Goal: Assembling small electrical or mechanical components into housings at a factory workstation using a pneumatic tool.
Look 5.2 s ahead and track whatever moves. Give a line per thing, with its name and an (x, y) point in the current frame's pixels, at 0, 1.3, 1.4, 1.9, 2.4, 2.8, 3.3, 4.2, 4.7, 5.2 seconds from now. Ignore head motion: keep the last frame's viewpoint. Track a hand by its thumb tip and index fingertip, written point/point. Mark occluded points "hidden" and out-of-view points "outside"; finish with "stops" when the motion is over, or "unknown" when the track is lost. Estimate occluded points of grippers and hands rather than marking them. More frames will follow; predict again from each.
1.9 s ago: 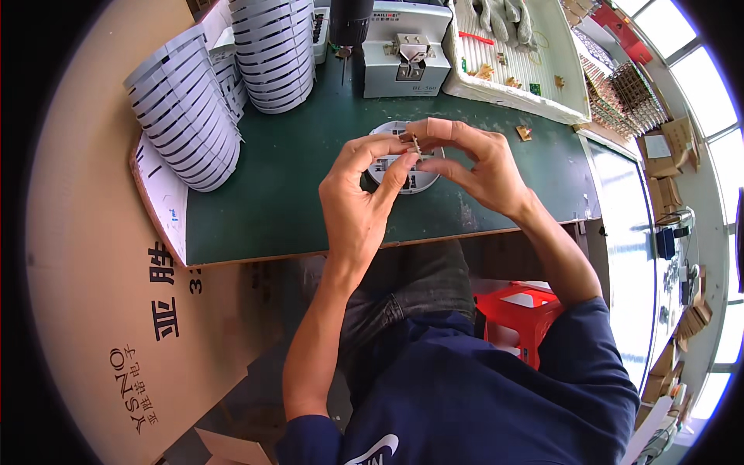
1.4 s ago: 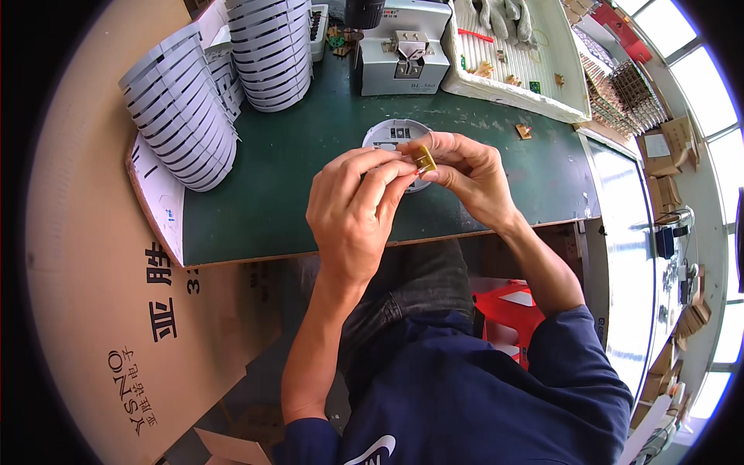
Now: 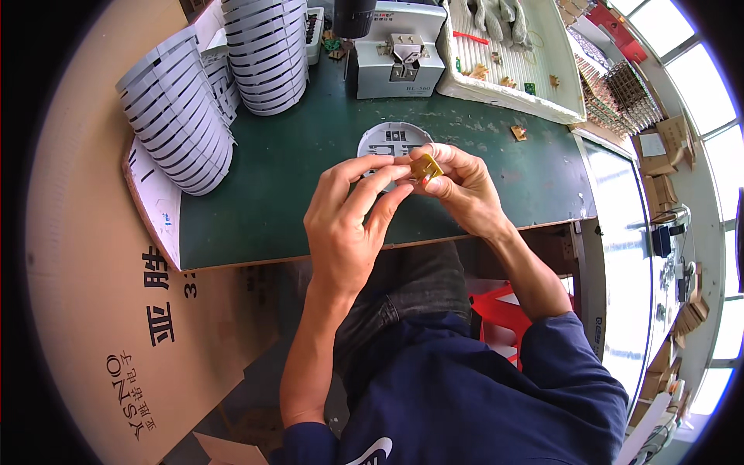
round grey plastic housing: (394, 151) (402, 158) (402, 157) (402, 156) (404, 156) (405, 154) (408, 151) stops
small green and tan circuit board: (425, 169) (398, 130) stops
black powered screwdriver: (353, 16) (353, 16) (353, 16) (353, 16) (353, 16) (353, 16) (353, 16) outside (467, 19) (477, 17)
left hand: (405, 187)/(401, 168) (424, 188)/(382, 134) (423, 189)/(381, 135) (422, 190)/(382, 135) (425, 187)/(383, 132) (421, 189)/(384, 138) (420, 193)/(386, 137) (424, 190)/(380, 137) stops
right hand: (425, 185)/(409, 153) (408, 137)/(397, 112) (408, 137)/(402, 114) (411, 142)/(407, 130) (421, 147)/(406, 130) (421, 150)/(411, 134) (418, 162)/(409, 143) outside outside (399, 12)/(406, 28)

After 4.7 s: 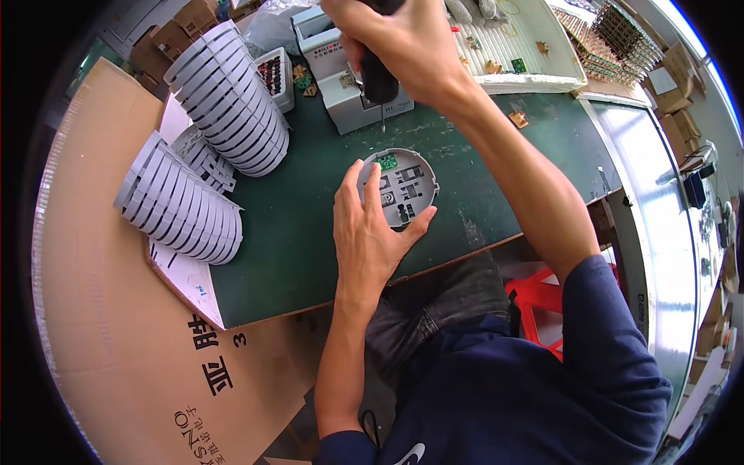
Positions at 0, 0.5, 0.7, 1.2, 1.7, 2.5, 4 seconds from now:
round grey plastic housing: (398, 187) (400, 190) (401, 191) (405, 191) (608, 244) hidden (717, 316)
black powered screwdriver: (378, 52) (375, 51) (368, 55) (347, 47) outside stops
left hand: (428, 209)/(374, 167) (430, 208)/(374, 165) (430, 209)/(373, 167) (427, 206)/(374, 164) (431, 222)/(372, 163) (494, 140)/(495, 126) (441, 64)/(447, 61)
right hand: outside/(342, 10) (326, 56)/(344, 67) (322, 67)/(339, 69) (301, 88)/(312, 70) (383, 170)/(390, 119) (657, 182)/(665, 164) (575, 44)/(540, 49)

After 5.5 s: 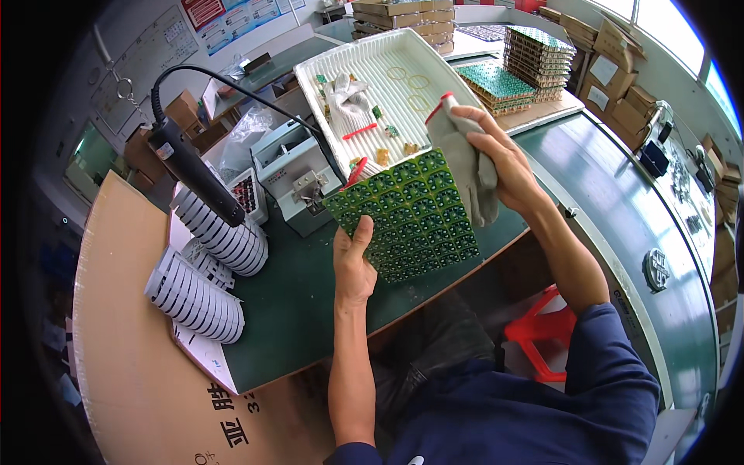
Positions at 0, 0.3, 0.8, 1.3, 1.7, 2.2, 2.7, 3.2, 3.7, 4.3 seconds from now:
large green circuit board panel: (407, 216) (411, 214) (409, 221) (411, 241) (409, 244) (416, 251) (417, 251) (411, 251) (413, 248) (421, 244)
grey work glove with red cuff: (465, 157) (443, 144) (447, 172) (444, 177) (428, 182) (416, 183) (398, 180) (430, 163) (450, 150) (429, 195)
grey work glove with red cuff: (358, 172) (360, 174) (358, 181) (371, 192) (374, 197) (368, 212) (367, 213) (357, 213) (357, 207) (367, 200)
left hand: (361, 217)/(370, 197) (378, 216)/(380, 200) (378, 221)/(378, 202) (343, 202)/(352, 186) (349, 200)/(384, 198) (394, 217)/(388, 234) (390, 211)/(387, 229) (378, 215)/(387, 220) (378, 224)/(388, 221) (390, 216)/(397, 213)
right hand: (468, 133)/(448, 115) (446, 172)/(446, 132) (450, 163)/(437, 146) (432, 169)/(415, 159) (413, 183)/(411, 161) (399, 194)/(399, 171) (395, 186)/(391, 164) (413, 157)/(412, 130) (422, 137)/(423, 114) (397, 183)/(397, 170)

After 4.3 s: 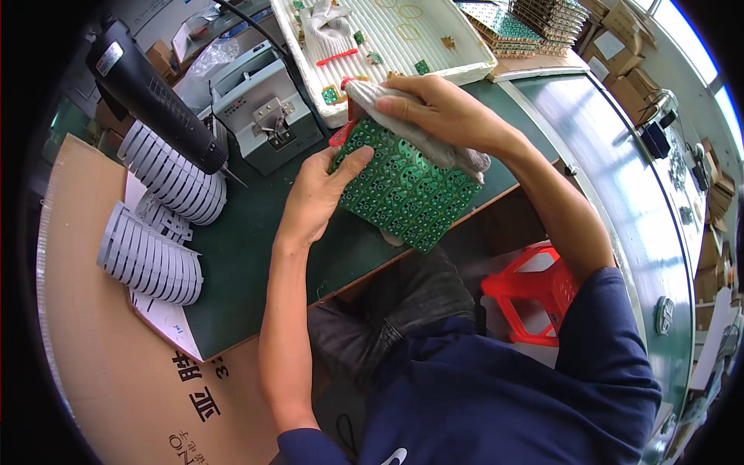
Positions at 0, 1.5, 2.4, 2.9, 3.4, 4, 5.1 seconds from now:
large green circuit board panel: (403, 184) (396, 178) (400, 169) (402, 177) (389, 167) (396, 172) (396, 162)
grey work glove with red cuff: (416, 128) (430, 95) (406, 122) (396, 128) (417, 94) (387, 133) (411, 121)
grey work glove with red cuff: (342, 135) (345, 128) (396, 209) (398, 213) (381, 137) (396, 197) (384, 187)
left hand: (368, 147)/(376, 146) (357, 154)/(371, 145) (362, 144)/(374, 145) (367, 140)/(374, 154) (359, 144)/(371, 142) (365, 143)/(376, 145) (333, 119)/(366, 118)
right hand: (378, 109)/(380, 96) (393, 69)/(399, 51) (360, 110)/(363, 90) (355, 127)/(370, 105) (377, 71)/(378, 54) (348, 113)/(351, 96) (370, 112)/(370, 91)

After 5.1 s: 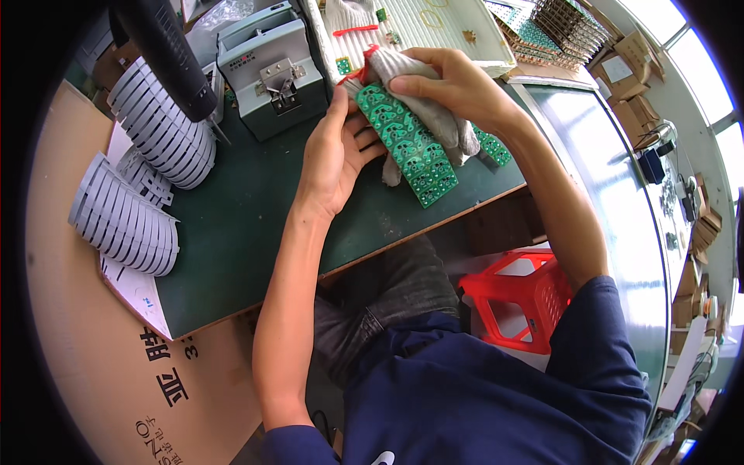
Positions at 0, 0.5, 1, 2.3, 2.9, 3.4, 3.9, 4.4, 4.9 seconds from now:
large green circuit board panel: (406, 144) (404, 159) (400, 159) (405, 163) (395, 149) stops
grey work glove with red cuff: (428, 105) (415, 116) (412, 117) (378, 87) (437, 101) (424, 111) (419, 115) (411, 114) (400, 94)
grey work glove with red cuff: (389, 169) (392, 183) (387, 182) (377, 174) (372, 86) (350, 78) (351, 69) (348, 63) (363, 163)
left hand: (348, 88)/(380, 94) (377, 109)/(390, 114) (365, 104)/(374, 115) (369, 94)/(373, 107) (364, 93)/(377, 99) (351, 90)/(364, 89) (361, 92)/(362, 83) (371, 95)/(364, 78) (372, 95)/(368, 87)
right hand: (388, 87)/(388, 68) (375, 103)/(383, 85) (372, 101)/(384, 84) (391, 86)/(400, 67) (404, 61)/(418, 44) (392, 70)/(401, 55) (383, 102)/(401, 70) (381, 103)/(386, 74) (384, 93)/(395, 64)

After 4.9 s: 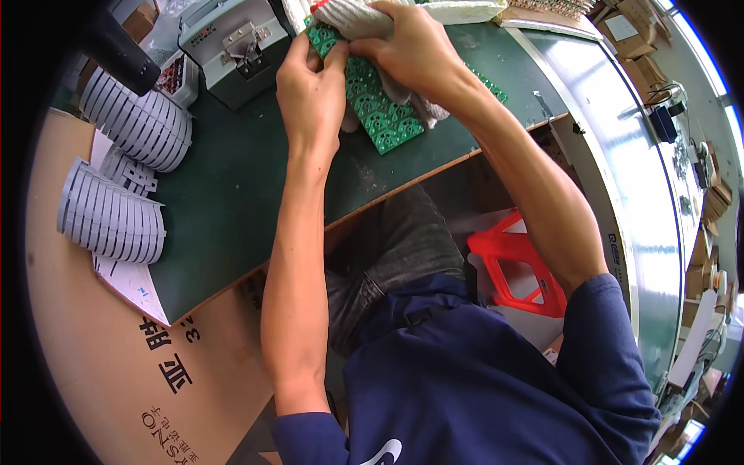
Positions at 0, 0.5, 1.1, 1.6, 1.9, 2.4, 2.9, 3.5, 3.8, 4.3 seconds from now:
grey work glove with red cuff: (378, 41) (337, 33) (424, 44) (431, 28) (432, 23) outside outside stops
grey work glove with red cuff: (349, 120) (357, 117) (361, 46) (356, 20) outside outside outside stops
green and tan circuit board strip: hidden hidden hidden (388, 76) (388, 76) (388, 76) (388, 76) (388, 76) (378, 74) (398, 34)
green and tan circuit board strip: hidden hidden hidden (367, 76) (350, 63) (302, 99) stops
green and tan circuit board strip: hidden hidden hidden (313, 41) (299, 121) (299, 121) (299, 121) (299, 121) (282, 143) (282, 165)
left hand: (345, 44)/(341, 38) (339, 48)/(335, 42) (317, 29)/(331, 31) outside outside outside outside (285, 163)/(303, 115) (296, 171)/(304, 144) (417, 78)/(394, 55)
right hand: (357, 40)/(369, 11) (372, 39)/(371, 19) (388, 1)/outside (407, 4)/outside outside outside outside (427, 121)/(427, 87) (449, 110)/(441, 92) (421, 46)/(408, 54)

